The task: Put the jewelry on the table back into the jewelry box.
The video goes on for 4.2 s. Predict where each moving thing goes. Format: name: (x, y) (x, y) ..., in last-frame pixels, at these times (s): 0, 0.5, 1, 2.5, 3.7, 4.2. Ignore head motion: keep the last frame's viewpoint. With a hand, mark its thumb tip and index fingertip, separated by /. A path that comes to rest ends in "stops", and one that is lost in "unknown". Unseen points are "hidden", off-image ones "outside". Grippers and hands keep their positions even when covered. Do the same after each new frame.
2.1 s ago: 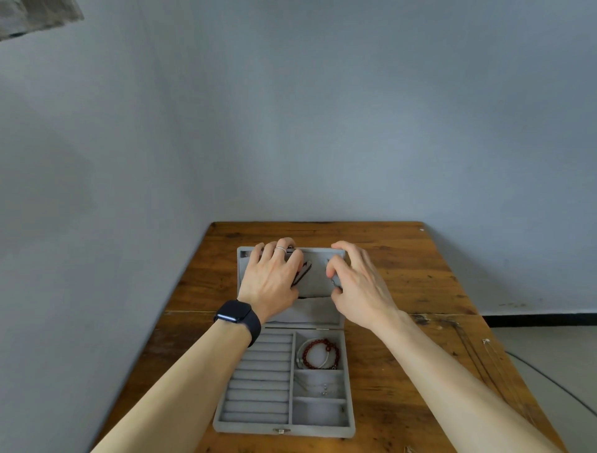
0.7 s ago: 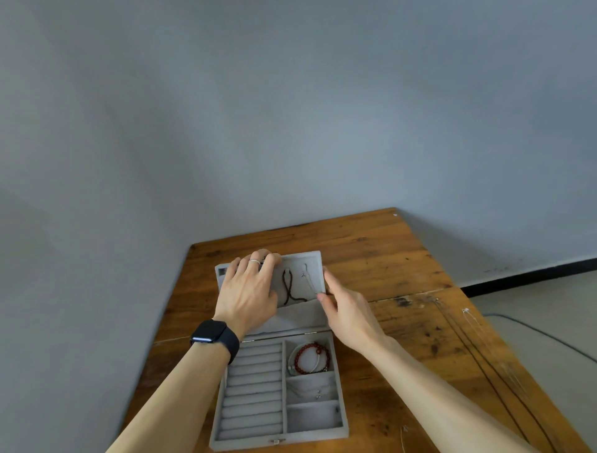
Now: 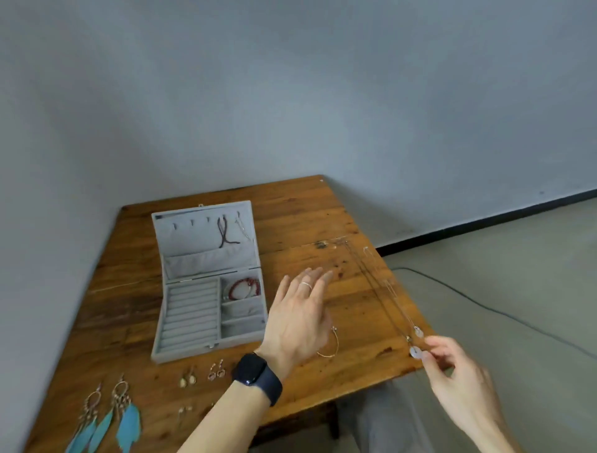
dark chain necklace with small pendant: (379, 294) (379, 294) (383, 316) (283, 301) (172, 236) (190, 229)
left hand: (326, 307)/(331, 267) (378, 383)/(370, 346) (404, 384)/(417, 411) (219, 250)/(232, 256) (49, 193)/(60, 190) (173, 189)/(170, 185)
right hand: (421, 360)/(423, 347) (410, 349)/(416, 350) (426, 399)/(428, 399) (361, 377)/(356, 370) (210, 241)/(210, 240) (195, 216)/(192, 207)

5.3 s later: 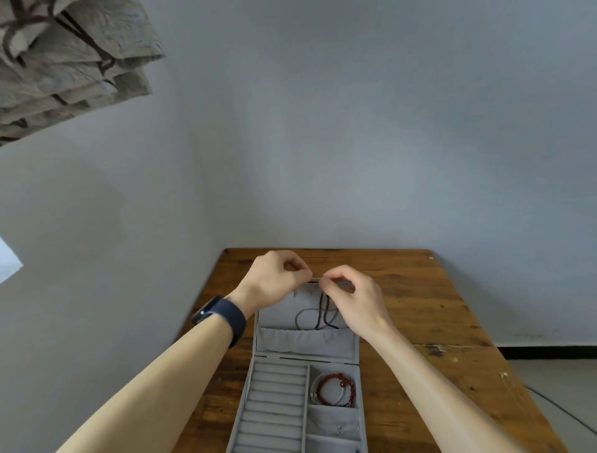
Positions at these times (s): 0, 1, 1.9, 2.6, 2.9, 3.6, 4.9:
dark chain necklace with small pendant: (311, 308) (299, 312) (304, 314) (295, 324) (297, 318) (304, 305) (302, 311)
left hand: (310, 270)/(309, 271) (301, 289)/(303, 289) (303, 294)/(304, 294) (286, 311)/(286, 309) (297, 300)/(297, 298) (300, 288)/(299, 287) (301, 340)/(289, 339)
right hand: (323, 280)/(320, 282) (307, 312)/(312, 326) (316, 322)/(322, 309) (340, 348)/(332, 320) (326, 332)/(328, 311) (313, 293)/(316, 292) (349, 348)/(359, 319)

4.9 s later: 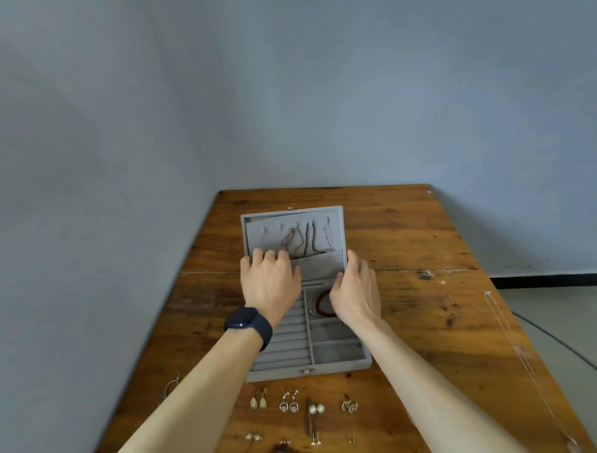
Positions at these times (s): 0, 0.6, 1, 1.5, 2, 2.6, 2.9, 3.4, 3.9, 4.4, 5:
dark chain necklace with small pendant: (295, 241) (303, 228) (303, 226) (296, 240) stops
silver necklace with round pendant: (529, 369) (529, 369) (529, 369) (529, 369) (529, 369) (529, 369) (529, 369) (529, 369) (529, 369) (542, 392) outside
left hand: (294, 268)/(283, 267) (324, 256)/(320, 240) (321, 247)/(318, 244) (301, 259)/(296, 256) (293, 263)/(280, 259) (289, 265)/(281, 267) (279, 267)/(276, 261) (356, 334)/(358, 313) outside/(526, 417) outside/(520, 420) outside
right hand: (341, 273)/(351, 248) (339, 297)/(353, 259) (337, 298)/(352, 258) (340, 297)/(353, 259) (342, 295)/(352, 259) (343, 298)/(355, 260) (339, 300)/(355, 259) (426, 322)/(435, 295) outside outside outside

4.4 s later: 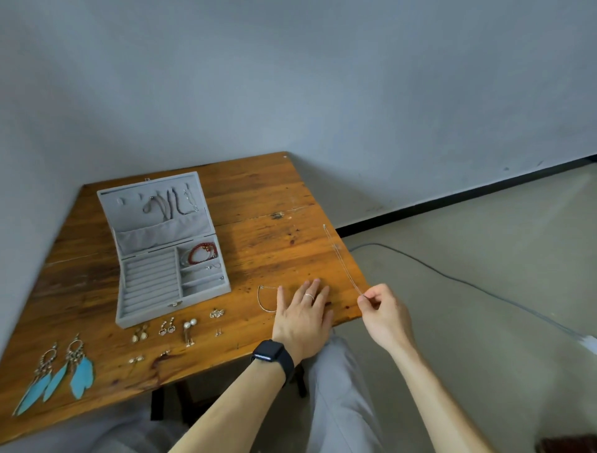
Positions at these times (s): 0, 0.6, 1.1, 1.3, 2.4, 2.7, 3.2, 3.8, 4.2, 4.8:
silver necklace with round pendant: (346, 266) (359, 324) (354, 328) (335, 312) (307, 308) (310, 305) (351, 328) stops
small silver cluster earring: (220, 313) (220, 313) (220, 313) (220, 313) (220, 313) (220, 313) (220, 313) (220, 313) (217, 311) (181, 271)
small silver cluster earring: (214, 315) (214, 315) (214, 315) (214, 315) (214, 315) (214, 315) (214, 315) (214, 315) (211, 312) (133, 282)
left hand: (331, 306)/(326, 282) (364, 338)/(370, 347) (337, 294)/(345, 297) (306, 260)/(313, 263) (236, 324)/(234, 325) (238, 327)/(234, 325) (198, 343)/(196, 333) (188, 317)/(187, 303) (203, 306)/(205, 299) (132, 281)/(134, 277)
right hand: (362, 297)/(365, 299) (369, 362)/(371, 362) (367, 362)/(372, 362) (369, 361)/(373, 361) (348, 298)/(338, 295) (349, 301)/(342, 292) (281, 317)/(276, 306) (222, 314)/(217, 299) (219, 310)/(216, 306) (183, 273)/(174, 265)

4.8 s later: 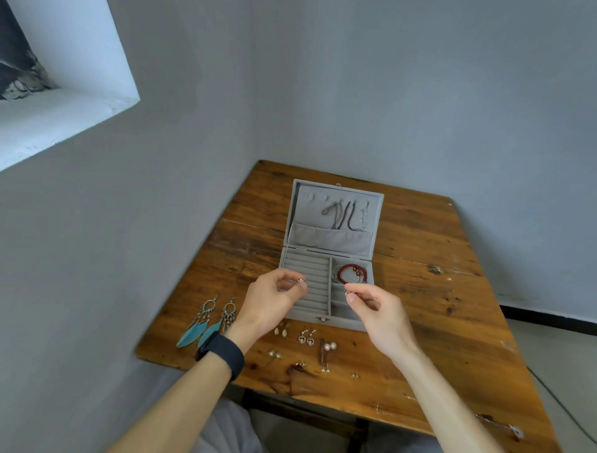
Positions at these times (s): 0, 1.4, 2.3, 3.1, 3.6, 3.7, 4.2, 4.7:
small silver cluster earring: (347, 293) (326, 267) (325, 284) stops
small silver cluster earring: (301, 281) (298, 282) (299, 283) (323, 282) stops
left hand: (305, 281)/(306, 278) (298, 284)/(299, 275) (298, 285)/(299, 277) (325, 280)/(324, 278) (320, 278)/(320, 276) (319, 280)/(318, 278) (323, 275)/(322, 272) (331, 276)/(330, 269)
right hand: (348, 297)/(344, 285) (333, 259)/(321, 264) (326, 275)/(318, 279) (353, 317)/(354, 304) (357, 320)/(352, 316) stops

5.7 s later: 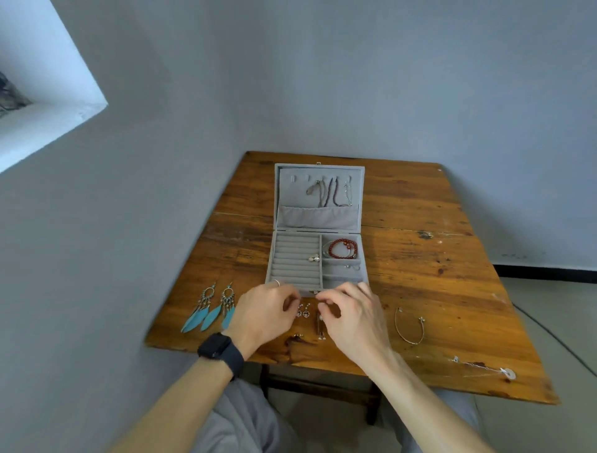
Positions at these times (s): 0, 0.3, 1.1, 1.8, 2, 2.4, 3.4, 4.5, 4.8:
silver ring drop earring: (306, 312) (306, 312) (303, 305) (306, 262) (306, 262) (317, 246) stops
silver ring drop earring: (299, 312) (302, 308) (272, 295) (266, 278) (265, 271) (272, 262) (290, 257) (313, 247) (312, 246)
left hand: (299, 296)/(301, 293) (305, 294)/(306, 290) (267, 279)/(272, 277) (261, 269)/(262, 263) (260, 264)/(263, 260) (268, 253)/(271, 248) (287, 246)/(289, 243) (313, 238)/(313, 237) (311, 236)/(312, 237)
right hand: (322, 303)/(320, 294) (316, 305)/(317, 293) (303, 300)/(305, 297) (309, 269)/(305, 260) (311, 259)/(308, 254) (321, 235)/(318, 237) (321, 230)/(321, 226) (345, 257)/(353, 245) (346, 258)/(352, 245)

